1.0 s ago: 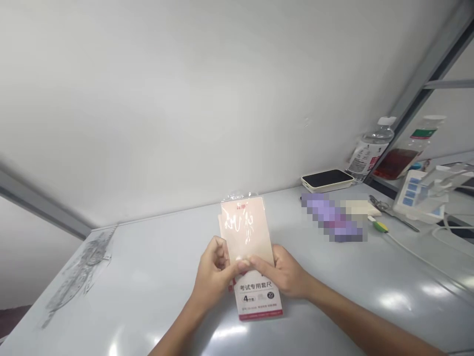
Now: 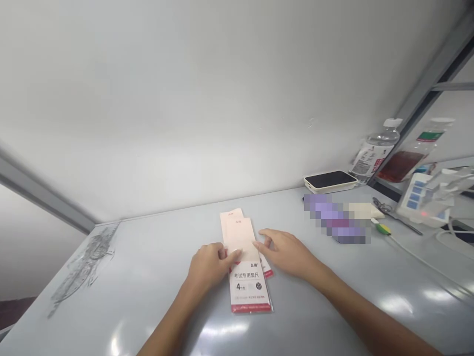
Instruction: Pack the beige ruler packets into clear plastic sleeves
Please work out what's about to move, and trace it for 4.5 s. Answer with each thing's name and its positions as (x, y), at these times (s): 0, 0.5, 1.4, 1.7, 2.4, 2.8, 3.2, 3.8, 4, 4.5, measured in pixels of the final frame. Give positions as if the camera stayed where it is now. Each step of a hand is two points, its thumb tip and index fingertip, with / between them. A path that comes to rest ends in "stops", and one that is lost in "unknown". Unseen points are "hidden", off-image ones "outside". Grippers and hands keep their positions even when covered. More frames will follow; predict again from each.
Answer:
beige ruler packet: (244, 262) (240, 251) (242, 250) (254, 247) (256, 261) (254, 265) (253, 243) (238, 240) (211, 235) (202, 239)
clear plastic sleeve: (245, 260) (241, 249) (242, 248) (255, 245) (256, 258) (254, 263) (253, 241) (261, 238) (282, 233) (287, 233)
left hand: (234, 247)/(218, 262) (226, 239)/(217, 259) (229, 257)/(229, 265) (239, 256)/(236, 267) (239, 260)/(243, 264) (240, 260)/(242, 272) (230, 242)/(222, 229) (221, 231)/(222, 243) (199, 227)/(198, 237) (232, 243)/(221, 251)
right hand: (258, 241)/(258, 231) (255, 248)/(250, 237) (254, 244)/(257, 248) (252, 245)/(251, 241) (254, 259)/(250, 269) (250, 262)/(247, 273) (252, 251)/(246, 255) (265, 224)/(262, 240) (275, 218)/(279, 232) (286, 223)/(290, 216)

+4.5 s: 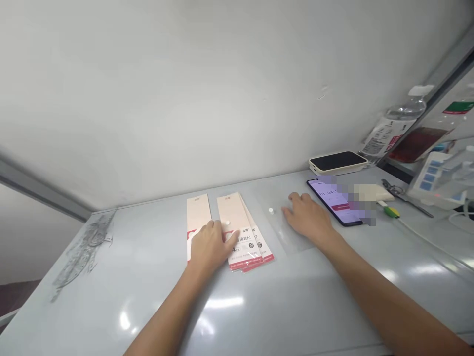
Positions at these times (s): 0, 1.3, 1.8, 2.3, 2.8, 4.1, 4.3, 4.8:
beige ruler packet: (238, 228) (249, 251) (246, 245) (251, 228) (215, 226) (198, 230) stops
beige ruler packet: (254, 230) (254, 230) (254, 230) (254, 230) (254, 230) (249, 230) (248, 234) (250, 244)
clear plastic sleeve: (238, 227) (250, 249) (247, 243) (253, 225) (281, 214) (295, 215) stops
clear plastic sleeve: (255, 229) (255, 229) (255, 229) (255, 229) (255, 229) (250, 228) (249, 233) (250, 242)
left hand: (231, 229)/(220, 237) (241, 245)/(240, 256) (235, 240)/(235, 251) (228, 227)/(233, 226) (201, 217)/(200, 228) (241, 239)/(237, 236) (236, 245)/(236, 235) (238, 243)/(238, 250)
right hand: (287, 207)/(291, 201) (257, 248)/(265, 257) (251, 248)/(249, 256) (254, 224)/(248, 224) (275, 203)/(274, 204) (252, 233)/(250, 244) (250, 240)/(252, 253) (259, 253)/(258, 260)

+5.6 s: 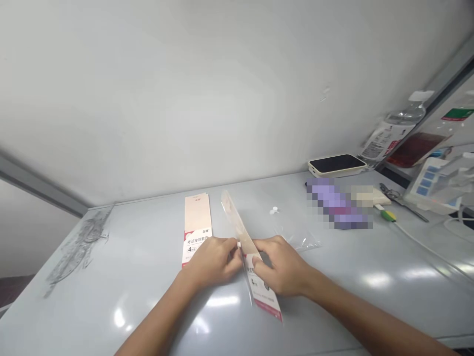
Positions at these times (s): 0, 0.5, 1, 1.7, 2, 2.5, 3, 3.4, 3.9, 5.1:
beige ruler packet: (250, 254) (246, 248) (247, 237) (248, 223) (223, 219) (202, 225) (198, 228) (200, 227) (198, 221) (232, 222)
clear plastic sleeve: (250, 252) (246, 246) (247, 235) (248, 219) (262, 212) (292, 220) (291, 222) (291, 220) (285, 217) (266, 215)
left hand: (237, 253)/(231, 263) (236, 248)/(231, 257) (230, 232)/(229, 238) (231, 225)/(234, 233) (212, 213)/(212, 224) (188, 219)/(185, 228) (246, 253)/(238, 268) (214, 227)/(195, 232) (205, 226)/(186, 221) (231, 227)/(232, 228)
right hand: (257, 260)/(257, 269) (253, 256)/(254, 265) (250, 242)/(254, 252) (253, 222)/(253, 232) (266, 206)/(260, 215) (283, 202)/(292, 191) (250, 238)/(251, 248) (282, 202)/(292, 204) (277, 208)/(291, 212) (260, 223)/(271, 229)

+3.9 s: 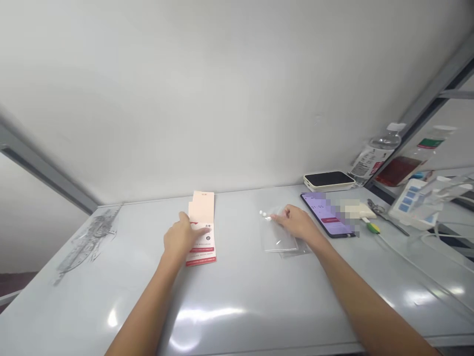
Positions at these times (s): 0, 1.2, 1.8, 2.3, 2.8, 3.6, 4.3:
beige ruler packet: (201, 222) (233, 222) (225, 215) (214, 208) (214, 209) (213, 210) (231, 222)
clear plastic sleeve: (281, 224) (262, 218) (262, 224) (260, 230) (258, 231) (255, 228) (263, 230)
left hand: (208, 228)/(190, 223) (231, 228)/(232, 231) (224, 221)/(226, 222) (214, 218)/(215, 218) (215, 219)/(216, 221) (215, 221)/(216, 220) (229, 230)/(231, 228)
right hand: (274, 215)/(286, 220) (257, 225)/(267, 231) (267, 220)/(253, 205) (266, 222)/(249, 205) (263, 223)/(248, 205) (261, 228)/(245, 209) (269, 218)/(255, 199)

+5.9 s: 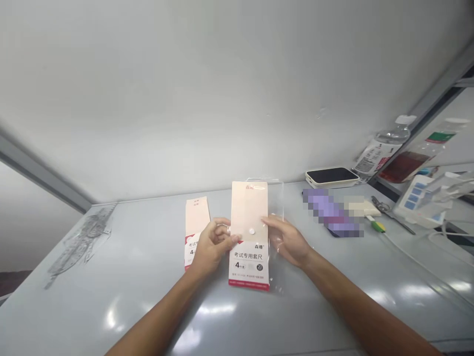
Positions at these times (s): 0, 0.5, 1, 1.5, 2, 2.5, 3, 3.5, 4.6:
beige ruler packet: (197, 228) (197, 228) (197, 228) (197, 228) (197, 228) (197, 228) (197, 228) (197, 233) (232, 238)
beige ruler packet: (249, 234) (247, 239) (245, 244) (250, 247) (252, 250) (242, 234) (240, 231) stops
clear plastic sleeve: hidden hidden (291, 223) (291, 223) (291, 223) (291, 223) (289, 227) (288, 229) (259, 218)
clear plastic sleeve: (264, 233) (256, 238) (251, 242) (251, 245) (253, 248) (243, 232) stops
left hand: (237, 236)/(232, 226) (234, 237)/(221, 254) (232, 239)/(223, 255) (238, 241)/(229, 254) (243, 243)/(243, 254) (234, 230)/(233, 240) (211, 220)/(197, 211) (206, 229)/(187, 229) (228, 230)/(229, 226)
right hand: (263, 217)/(252, 220) (252, 228)/(246, 232) (245, 240)/(238, 241) (246, 241)/(240, 245) (253, 227)/(251, 250) (249, 232)/(247, 238) (259, 225)/(261, 224) (277, 223)/(294, 223) (265, 225)/(273, 234)

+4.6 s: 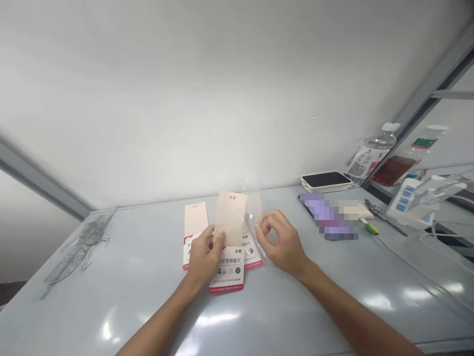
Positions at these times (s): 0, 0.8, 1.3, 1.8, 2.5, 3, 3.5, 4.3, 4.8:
beige ruler packet: (229, 242) (207, 222) (220, 231) (227, 236) (230, 240) (238, 244) (241, 240) (244, 246) (244, 251)
clear plastic sleeve: (256, 222) (259, 231) (255, 230) (255, 232) (259, 236) (259, 243) (248, 237) (247, 243) (248, 249)
left hand: (226, 235)/(227, 231) (204, 223)/(204, 226) (218, 230)/(213, 217) (224, 232)/(223, 221) (227, 232)/(225, 219) (225, 231)/(235, 232) (235, 243)/(224, 260) (233, 242)/(230, 259) (238, 244)/(239, 254)
right hand: (261, 230)/(269, 238) (265, 224)/(245, 214) (258, 229)/(244, 211) (259, 226)/(245, 211) (264, 219)/(250, 205) (261, 218)/(243, 219) (250, 230)/(239, 230) (241, 250)/(234, 248) (244, 248)/(237, 255)

